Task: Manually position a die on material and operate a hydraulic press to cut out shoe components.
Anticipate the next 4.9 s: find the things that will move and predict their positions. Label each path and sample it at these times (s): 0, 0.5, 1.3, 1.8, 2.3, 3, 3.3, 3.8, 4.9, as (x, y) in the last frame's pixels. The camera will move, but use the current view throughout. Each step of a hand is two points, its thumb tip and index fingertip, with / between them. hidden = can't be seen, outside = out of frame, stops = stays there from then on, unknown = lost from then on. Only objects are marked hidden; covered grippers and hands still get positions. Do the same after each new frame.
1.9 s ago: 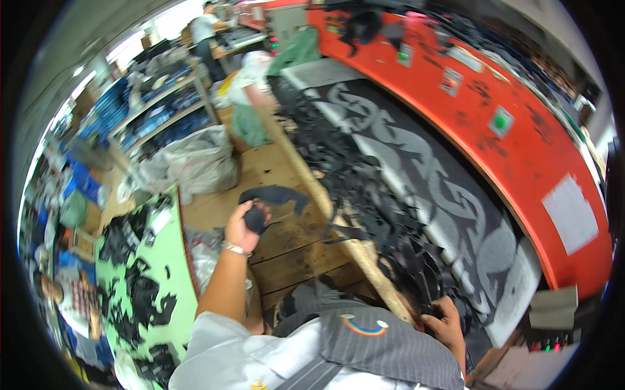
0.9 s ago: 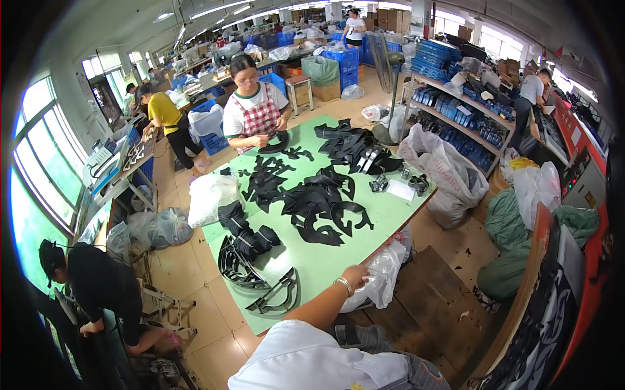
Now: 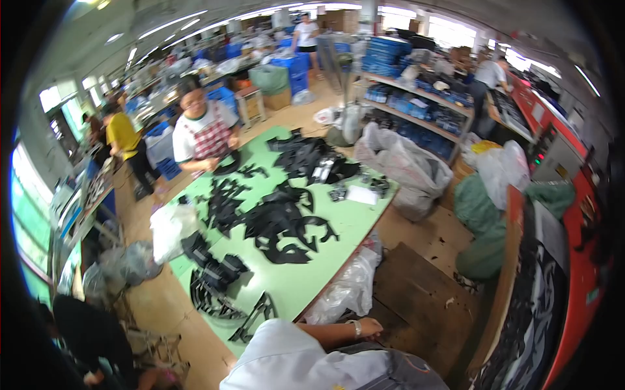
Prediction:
large arched metal cutting die: hidden (464, 387) outside stops
black material sheet with cutouts: (542, 297) (542, 297) (537, 366) (526, 367) (520, 356) (504, 354) stops
left hand: (382, 328)/(382, 330) (376, 300)/(374, 301) (528, 290)/(527, 291) (520, 312)/(519, 310) (518, 315)/(516, 311) (518, 323)/(519, 317) (517, 323)/(519, 317) (515, 324)/(518, 317) (584, 242)/(579, 243)
right hand: (481, 303)/(490, 293) outside unknown

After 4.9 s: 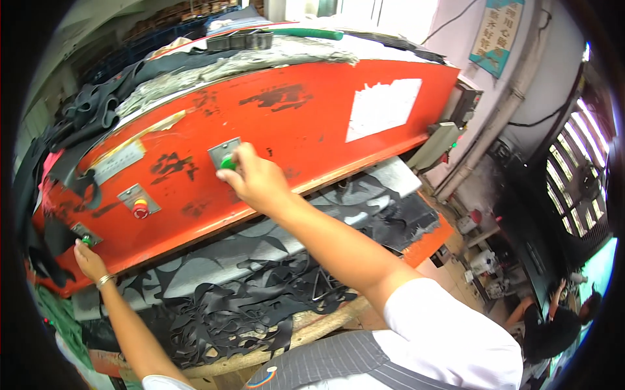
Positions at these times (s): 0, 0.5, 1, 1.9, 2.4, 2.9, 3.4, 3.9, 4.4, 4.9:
small curved metal cutting die: (342, 182) (342, 182) (342, 182) (376, 177) (378, 178) (377, 177) (377, 176) (376, 174) (368, 172) (368, 157)
black material sheet with cutouts: (244, 249) (244, 249) (244, 249) (244, 249) (244, 249) (244, 249) (244, 249) (244, 249) (244, 249) (247, 229)
left hand: (82, 239)/(88, 242) (266, 339)/(262, 341) (269, 336)/(264, 332) (266, 329)/(262, 330) (245, 324)/(246, 327) (81, 244)/(85, 245) (285, 340)/(280, 336) (291, 341)/(287, 339) (277, 263)/(276, 263) (295, 225)/(296, 215)
right hand: (227, 176)/(242, 160) (258, 286)/(263, 274) (324, 198)/(336, 195) (375, 185)/(379, 168) (381, 187)/(392, 165) (227, 174)/(241, 159) (269, 286)/(265, 266) (362, 187)/(368, 176) (360, 175)/(370, 172) (378, 162)/(375, 151)

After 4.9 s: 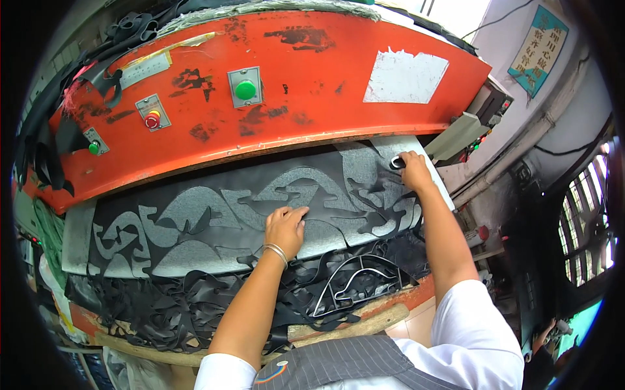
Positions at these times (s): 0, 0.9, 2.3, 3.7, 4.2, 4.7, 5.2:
small curved metal cutting die: (398, 162) (323, 194) hidden (284, 218) (249, 231) (254, 233) (232, 246)
black material sheet with cutouts: (249, 210) (247, 209) (245, 225) (245, 225) (245, 225) (230, 229) (207, 250)
left hand: (304, 224)/(307, 213) (299, 212)/(305, 203) (206, 316)/(199, 322) (198, 301)/(199, 299) (242, 248)/(238, 237) (238, 244)/(240, 235) (94, 212)/(103, 219)
right hand: (408, 171)/(407, 158) (320, 220)/(331, 172) (299, 333)/(308, 316) (283, 222)/(291, 206) (267, 246)/(266, 218) (273, 245)/(272, 224) (271, 194)/(287, 181)

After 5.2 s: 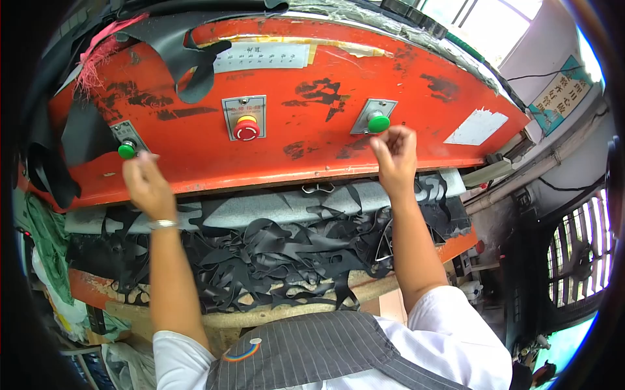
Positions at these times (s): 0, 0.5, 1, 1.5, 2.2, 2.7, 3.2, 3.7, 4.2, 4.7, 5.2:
small curved metal cutting die: (317, 188) (317, 188) (317, 188) (341, 168) (278, 180) (275, 183) (277, 182) (278, 181) (279, 180) (273, 192) (127, 216)
black material sheet with cutouts: (264, 200) (264, 200) (264, 200) (271, 182) (268, 179) (243, 188) stops
left hand: (156, 148)/(162, 160) (265, 314)/(261, 312) (268, 315)/(262, 316) (261, 185)/(263, 173) (260, 177)/(263, 166) (205, 123)/(199, 135) (130, 149)/(130, 167) (223, 320)/(217, 324) (218, 319)/(215, 321) (112, 233)/(114, 230) (119, 227)/(118, 218)
right hand: (370, 143)/(381, 136) (310, 321)/(312, 298) (317, 305)/(316, 288) (330, 180)/(336, 170) (290, 200)/(291, 175) (382, 107)/(388, 104) (393, 124)/(406, 120) (388, 134)/(397, 133) (299, 175)/(318, 157) (289, 198)/(297, 179) (135, 226)/(138, 206)

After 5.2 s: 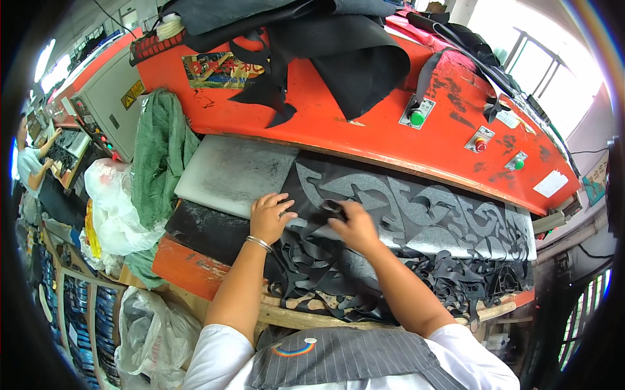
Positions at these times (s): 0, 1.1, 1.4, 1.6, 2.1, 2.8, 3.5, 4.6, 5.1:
small curved metal cutting die: (333, 210) hidden hidden hidden (334, 197) (304, 199) (269, 187) hidden hidden
left hand: (294, 215)/(290, 204) (437, 203)/(433, 199) (436, 219)/(423, 223) (359, 284)/(345, 287) (330, 296)/(322, 298) (250, 208)/(249, 209) (256, 202)/(256, 191) (450, 180)/(436, 183) (315, 309)/(303, 310)
right hand: (335, 222)/(342, 203) (535, 191)/(541, 194) (538, 199)/(544, 204) (549, 216)/(551, 212) (357, 203)/(356, 181) (302, 209)/(300, 198) (265, 211)/(279, 167) (529, 187)/(533, 198) (480, 206)/(479, 198)

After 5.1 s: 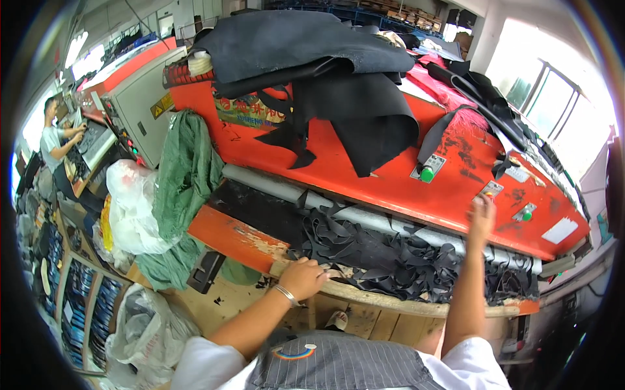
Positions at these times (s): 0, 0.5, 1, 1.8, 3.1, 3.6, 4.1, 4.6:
small curved metal cutting die: hidden (318, 170) (341, 160) (345, 209) (381, 220) hidden hidden hidden
bunch of small black cut pieces: hidden hidden hidden hidden (344, 199) (435, 250) hidden hidden
left hand: (329, 275)/(319, 277) (325, 262)/(317, 263) (322, 247)/(316, 250) (344, 216)/(342, 202) (355, 191)/(348, 194) (431, 236)/(425, 234) (473, 298)/(469, 296) (436, 307)/(430, 304)
right hand: (475, 200)/(476, 195) (317, 169)/(325, 169) (336, 161)/(343, 161) (384, 253)/(384, 244) (371, 232)/(380, 221) (431, 256)/(435, 250) outside (486, 356)/(478, 358)

